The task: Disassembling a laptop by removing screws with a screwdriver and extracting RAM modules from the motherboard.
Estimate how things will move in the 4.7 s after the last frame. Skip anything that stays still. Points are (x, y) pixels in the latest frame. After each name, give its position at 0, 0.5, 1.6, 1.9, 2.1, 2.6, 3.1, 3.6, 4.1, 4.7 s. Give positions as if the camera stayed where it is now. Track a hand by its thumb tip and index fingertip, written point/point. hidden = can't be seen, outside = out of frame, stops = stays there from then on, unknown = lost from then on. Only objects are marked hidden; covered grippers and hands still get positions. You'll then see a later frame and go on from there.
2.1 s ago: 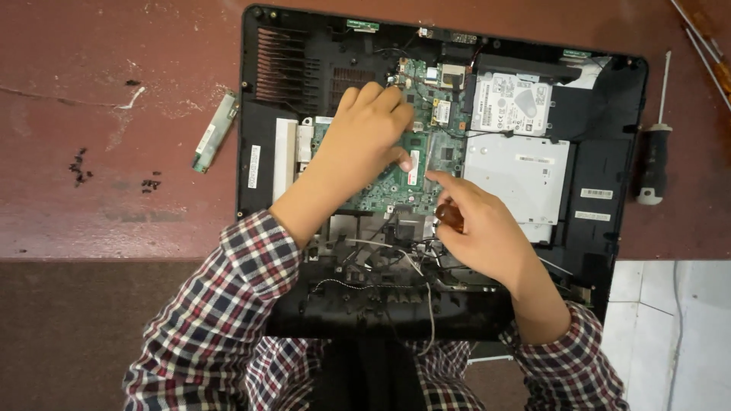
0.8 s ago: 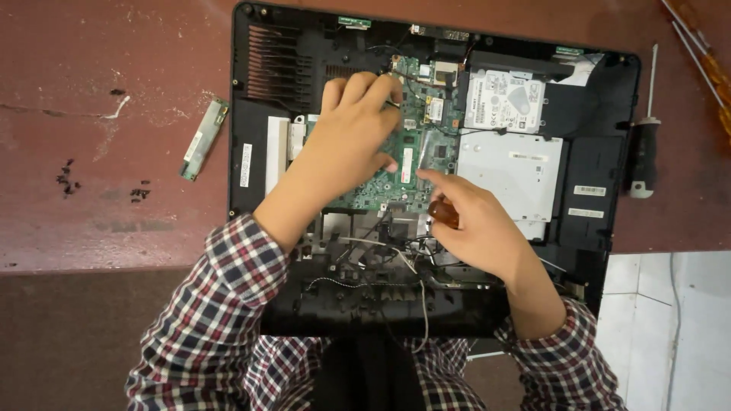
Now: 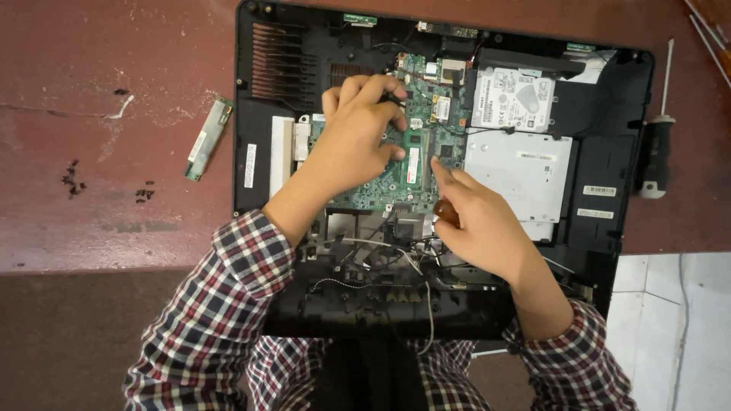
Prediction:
left hand: (400, 154)/(398, 137) (396, 149)/(406, 133) (401, 150)/(403, 126) (414, 138)/(410, 132) (418, 125)/(406, 130) (421, 131)/(406, 123) (421, 123)/(409, 123) (417, 130)/(408, 120) (411, 124)/(399, 122) (405, 115)/(404, 123)
right hand: (439, 216)/(432, 157) (439, 217)/(431, 159) (437, 218)/(430, 160) (436, 219)/(422, 168) (434, 217)/(413, 190) (437, 219)/(412, 193) (441, 219)/(419, 187) (439, 218)/(413, 193) (440, 217)/(414, 193) (441, 210)/(421, 183)

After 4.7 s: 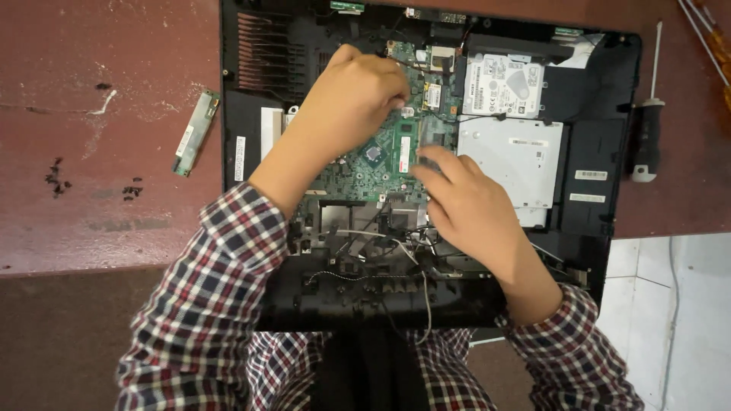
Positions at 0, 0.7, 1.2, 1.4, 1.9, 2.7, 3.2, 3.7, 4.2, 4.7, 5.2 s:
green RAM module: (404, 148) (402, 156) (401, 152) (400, 151) (363, 104) (264, 170) (267, 169) (268, 175) (262, 181) (133, 192) (148, 240)
orange-handled screwdriver: (436, 193) (438, 189) (438, 195) (438, 195) (448, 179) (427, 144) (431, 144) (437, 129) (430, 145) stops
left hand: (395, 101)/(394, 109) (390, 179)/(390, 116) (395, 185)/(386, 112) (397, 181)/(380, 110) (348, 114)/(354, 98) (261, 160)/(258, 145) (264, 159)/(261, 142) (266, 163)/(262, 149) (259, 168)/(254, 152) (137, 179)/(123, 136) (143, 223)/(140, 184)
right hand: (434, 196)/(414, 170) (435, 188)/(410, 146) (437, 195)/(405, 181) (438, 194)/(405, 182) (434, 180)/(410, 151) (403, 185)/(408, 119) (406, 186)/(409, 115) (421, 125)/(426, 126) (400, 155)/(408, 114) (398, 180)/(406, 112) (394, 181)/(407, 109)

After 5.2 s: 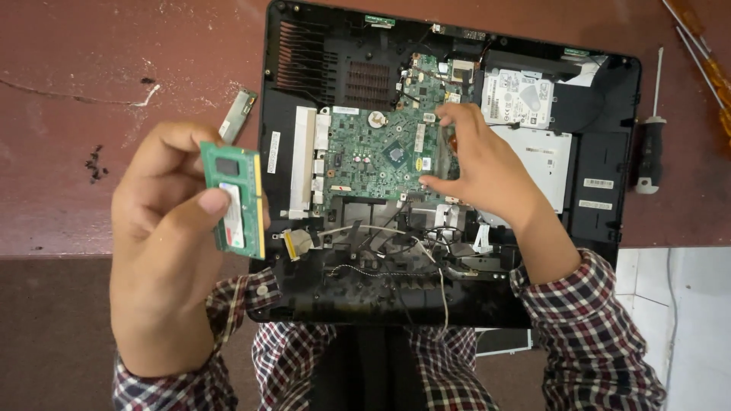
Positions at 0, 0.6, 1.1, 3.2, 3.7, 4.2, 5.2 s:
green RAM module: (234, 201) (217, 230) (292, 232) (727, 197) (677, 197) (668, 200) (668, 200)
orange-handled screwdriver: (452, 144) hidden hidden hidden hidden hidden (685, 202)
open black laptop chassis: (442, 167) (442, 167) (442, 167) (442, 167) (442, 167) (442, 167) (437, 185)
left hand: (223, 189)/(221, 156) (203, 220)/(199, 187) (287, 223)/(289, 201) unknown
right hand: (420, 181)/(435, 114) (423, 182)/(429, 122) (426, 183)/(433, 130) (698, 216)/(705, 218) (657, 223)/(687, 215) (722, 326)/outside (697, 206)/outside

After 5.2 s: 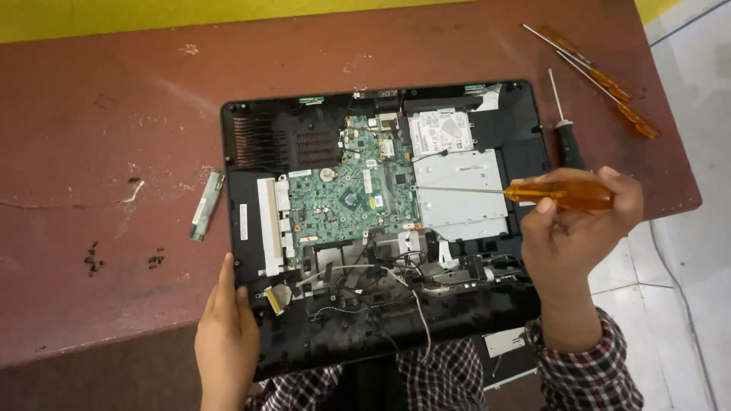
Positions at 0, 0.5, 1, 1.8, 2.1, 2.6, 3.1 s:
orange-handled screwdriver: (537, 193) (522, 163) (483, 171) (470, 163) (465, 155) (462, 151) (478, 147)
left hand: (243, 295)/(226, 256) (227, 263)/(212, 230) (376, 147)/(378, 145) (366, 134)/(370, 141) (361, 119)/(372, 112) (362, 139)/(377, 141) (377, 163)/(375, 133)
right hand: (551, 194)/(599, 176) (448, 179)/(455, 179) (401, 170)/(398, 162) (406, 168)/(395, 165) (401, 162)/(393, 162) (389, 156)/(390, 156) (415, 141)/(401, 130)

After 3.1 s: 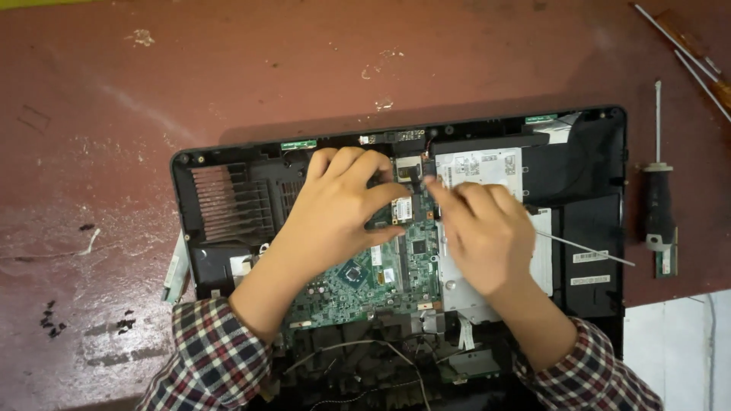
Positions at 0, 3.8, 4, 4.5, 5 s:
orange-handled screwdriver: (537, 233) hidden hidden hidden outside
small Wi-Fi card: (402, 209) (714, 216) stops
open black laptop chassis: (405, 275) (405, 275) (417, 266) (412, 265) (425, 272)
left hand: (396, 232)/(395, 197) outside (278, 394)/(258, 357) (228, 366)/(220, 331) (347, 308)/(351, 273)
right hand: (449, 202)/(431, 187) outside (672, 349)/(660, 318) (638, 323)/(625, 303) outside

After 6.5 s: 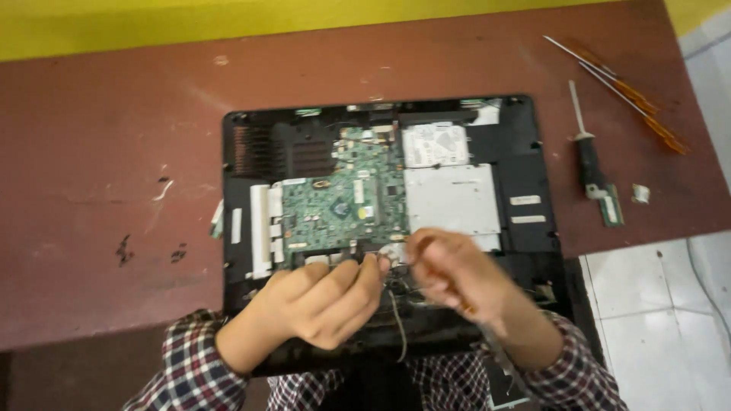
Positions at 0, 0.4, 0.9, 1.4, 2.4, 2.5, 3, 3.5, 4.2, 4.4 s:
orange-handled screwdriver: (471, 311) (582, 335) (647, 263) (658, 255) (600, 228) (555, 193) (485, 170) (486, 167) (488, 164) (432, 164)
silver coin cell battery: (385, 260) (508, 269) (633, 199) (616, 172) stops
left hand: (387, 270)/(381, 269) (503, 309)/(515, 290) (432, 264)/(438, 254) (408, 258)/(416, 246) (265, 285)/(257, 262) (265, 288)/(259, 264) (269, 291)/(263, 267) stops
right hand: (427, 248)/(418, 252) (537, 275)/(531, 270) (652, 200)/(648, 206) (663, 191)/(650, 187) (714, 260)/(636, 211) (651, 206)/(582, 170) (551, 180)/(507, 150) (558, 178)/(511, 150) (550, 152)/(497, 167) (471, 160)/(436, 145)

